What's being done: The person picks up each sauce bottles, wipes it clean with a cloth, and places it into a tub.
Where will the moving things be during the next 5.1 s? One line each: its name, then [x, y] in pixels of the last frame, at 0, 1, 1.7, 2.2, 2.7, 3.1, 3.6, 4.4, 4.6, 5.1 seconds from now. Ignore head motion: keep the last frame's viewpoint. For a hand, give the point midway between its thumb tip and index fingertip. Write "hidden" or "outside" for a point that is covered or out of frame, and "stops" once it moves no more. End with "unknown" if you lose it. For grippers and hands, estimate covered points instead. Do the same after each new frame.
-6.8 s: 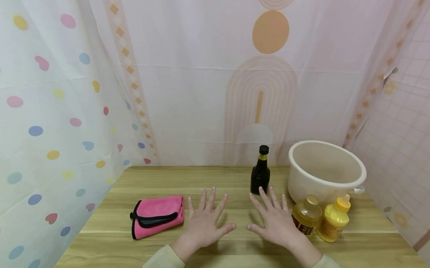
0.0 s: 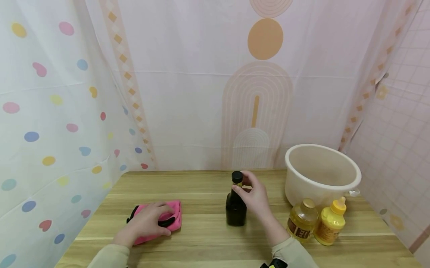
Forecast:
pink cloth with black trim: [157, 221] [159, 218] [175, 214] [204, 197] [222, 201] [219, 206] [216, 211] [211, 222] [210, 224] [204, 218]
left hand: [165, 222] [163, 215] [168, 195] [192, 184] [215, 190] [215, 198] [213, 204] [207, 214] [206, 218] [200, 202]

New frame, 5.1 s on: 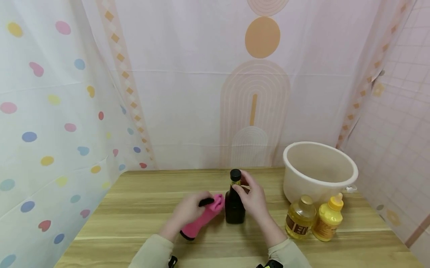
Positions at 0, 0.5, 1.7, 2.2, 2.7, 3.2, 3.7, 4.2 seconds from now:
pink cloth with black trim: [203, 217] [217, 199] [218, 206] [217, 212] [217, 218] [209, 214] [206, 198] [209, 197]
left hand: [199, 201] [205, 185] [212, 191] [211, 192] [209, 201] [203, 196] [200, 187] [202, 184]

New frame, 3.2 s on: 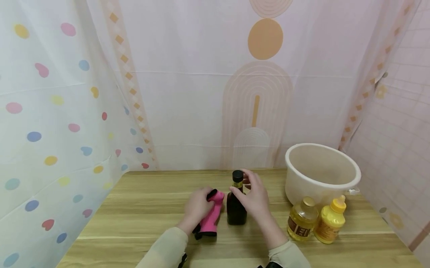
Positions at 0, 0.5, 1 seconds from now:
pink cloth with black trim: [211, 214] [208, 199] [211, 198]
left hand: [205, 196] [202, 188] [204, 185]

